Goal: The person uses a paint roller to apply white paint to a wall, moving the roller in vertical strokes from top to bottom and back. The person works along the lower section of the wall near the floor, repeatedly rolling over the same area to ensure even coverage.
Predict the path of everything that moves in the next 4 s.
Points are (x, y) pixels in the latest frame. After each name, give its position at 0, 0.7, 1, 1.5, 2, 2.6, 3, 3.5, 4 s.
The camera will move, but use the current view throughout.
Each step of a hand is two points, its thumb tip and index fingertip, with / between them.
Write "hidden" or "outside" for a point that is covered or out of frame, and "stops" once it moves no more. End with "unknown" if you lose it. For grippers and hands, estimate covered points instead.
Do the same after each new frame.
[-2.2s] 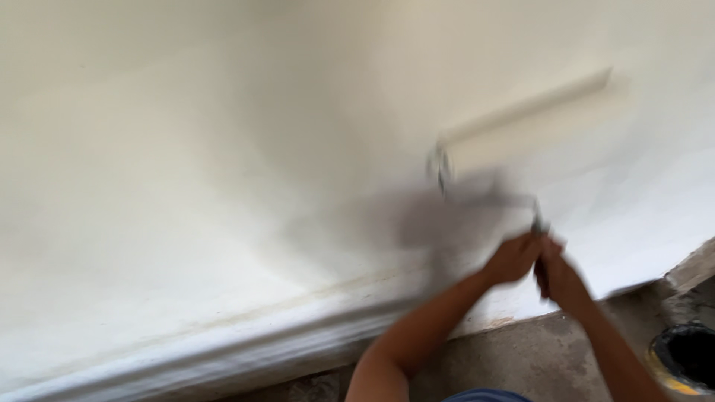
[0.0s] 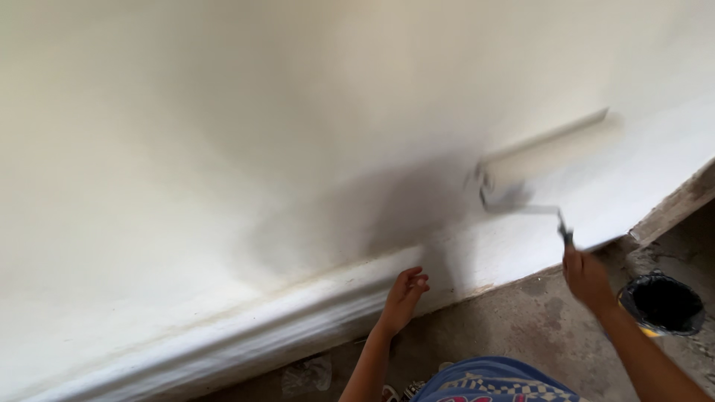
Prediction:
paint roller: (536, 209) (552, 144) (522, 251) (583, 46) (564, 271) (611, 203) (651, 82) (595, 228) (604, 133)
left hand: (421, 282)/(420, 269) (392, 308)/(391, 297) (383, 323)/(380, 314) (387, 316)/(385, 309) (384, 315)/(383, 309) (411, 319)/(408, 316) (463, 284)/(459, 274) (450, 311)/(447, 304) (458, 305)/(454, 298)
right hand: (572, 243)/(567, 266) (572, 187)/(560, 212) (558, 280)/(559, 302) (626, 110)/(605, 142) (608, 305)/(597, 319) (656, 238)/(645, 251) (684, 136)/(670, 151) (635, 261)/(634, 269) (643, 170)/(637, 183)

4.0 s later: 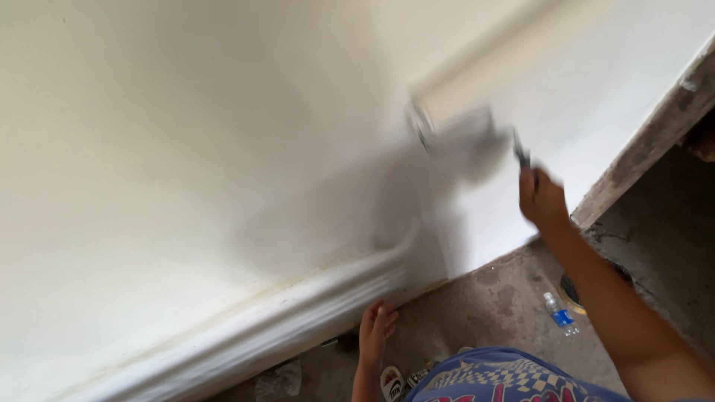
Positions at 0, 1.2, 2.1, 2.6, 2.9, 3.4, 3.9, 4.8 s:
paint roller: (492, 136) (564, 141) (562, 165) (600, 161) (636, 42) (593, 141) outside (443, 170)
left hand: (380, 306)/(381, 299) (392, 295)/(393, 285) (469, 286)/(462, 279) (467, 290)/(462, 282) (465, 280)/(460, 271) (471, 279)/(464, 271) (495, 237)/(488, 229) (489, 210)/(484, 197)
right hand: (524, 171)/(524, 181) (588, 180)/(591, 176) (597, 190)/(597, 200) (638, 185)/(634, 198) (675, 82)/(662, 109) (628, 162)/(622, 184) (671, 53)/(642, 88) (495, 211)/(485, 209)

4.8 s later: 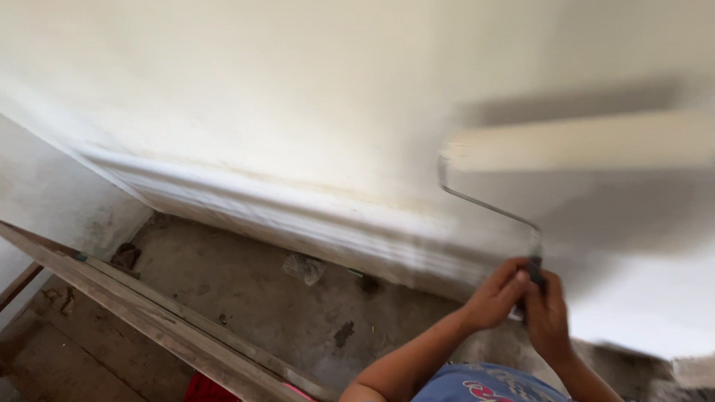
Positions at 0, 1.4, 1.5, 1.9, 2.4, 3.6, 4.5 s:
paint roller: (514, 216) (377, 159) (357, 151) (290, 34) (326, 168) (279, 144) (278, 149)
left hand: (524, 277)/(534, 267) (393, 183)/(411, 194) (369, 175)/(386, 187) (297, 79)/(314, 93) (322, 189)/(329, 200) (285, 169)/(295, 180) (275, 173)/(282, 183)
right hand: (533, 286)/(528, 279) (407, 202)/(401, 192) (385, 197)/(382, 186) (323, 100)/(324, 100) (333, 201)/(343, 194) (289, 181)/(294, 176) (291, 187)/(297, 186)

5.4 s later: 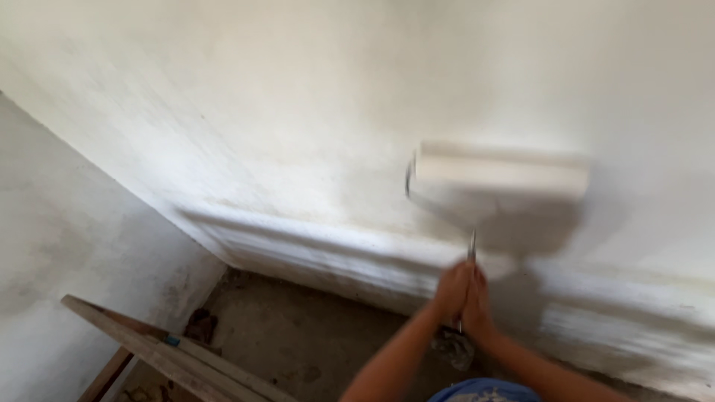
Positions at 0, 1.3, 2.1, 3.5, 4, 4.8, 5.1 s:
paint roller: (458, 221) (393, 121) (381, 56) (411, 133) (406, 221) (388, 183) (382, 141)
left hand: (468, 261)/(477, 272) (416, 159)/(430, 175) (404, 114)/(412, 132) (418, 177)/(423, 183) (417, 243)/(424, 255) (407, 210)/(413, 218) (400, 175)/(409, 185)
right hand: (469, 276)/(457, 266) (431, 202)/(418, 202) (418, 154)/(416, 142) (420, 218)/(423, 201) (426, 276)/(431, 259) (418, 229)/(423, 212) (413, 208)/(417, 190)

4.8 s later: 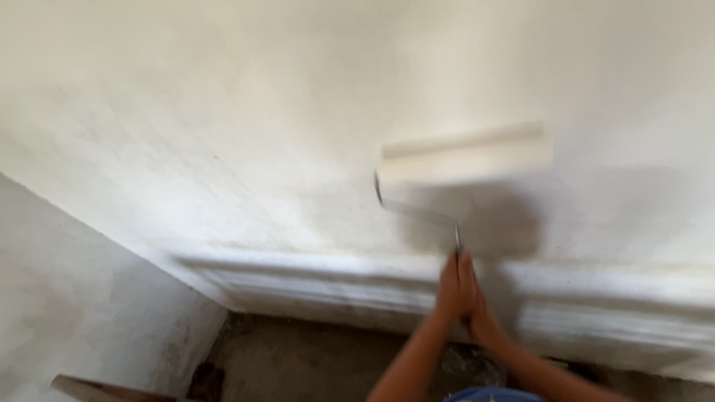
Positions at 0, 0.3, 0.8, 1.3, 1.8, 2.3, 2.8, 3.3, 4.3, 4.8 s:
paint roller: (440, 218) (436, 174) (412, 87) (403, 83) (432, 111) (433, 185) (407, 70) (382, 40) (590, 39) (554, 179)
left hand: (469, 250)/(473, 257) (464, 214)/(470, 222) (472, 131)/(483, 150) (432, 135)/(450, 153) (450, 182)/(463, 198) (454, 215)/(465, 231) (429, 137)/(442, 156) (418, 111)/(436, 132) (621, 106)/(625, 127) (577, 226)/(584, 246)
right hand: (481, 271)/(478, 247) (478, 250)/(473, 225) (477, 193)/(465, 163) (451, 159)/(428, 173) (464, 181)/(446, 188) (461, 221)/(442, 246) (442, 138)/(426, 166) (423, 123)/(407, 138) (624, 143)/(587, 140) (568, 264)/(588, 233)

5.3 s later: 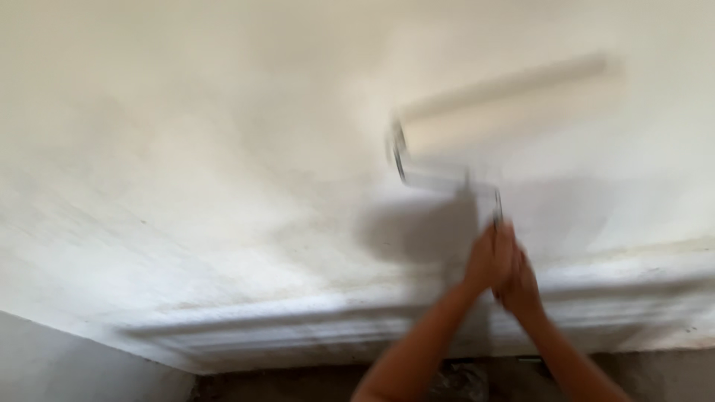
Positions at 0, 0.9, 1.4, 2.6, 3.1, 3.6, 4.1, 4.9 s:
paint roller: (474, 186) (470, 201) (532, 138) (558, 172) (536, 150) (654, 234) outside outside
left hand: (506, 229)/(511, 243) (503, 242)/(513, 257) (577, 184)/(581, 204) (604, 215)/(618, 235) (588, 191)/(593, 208) outside outside outside
right hand: (498, 249)/(510, 219) (494, 269)/(497, 243) (570, 225)/(548, 200) (628, 237)/(615, 216) (580, 225)/(584, 192) (692, 316)/(664, 295) outside/(687, 97) (695, 102)/(665, 108)

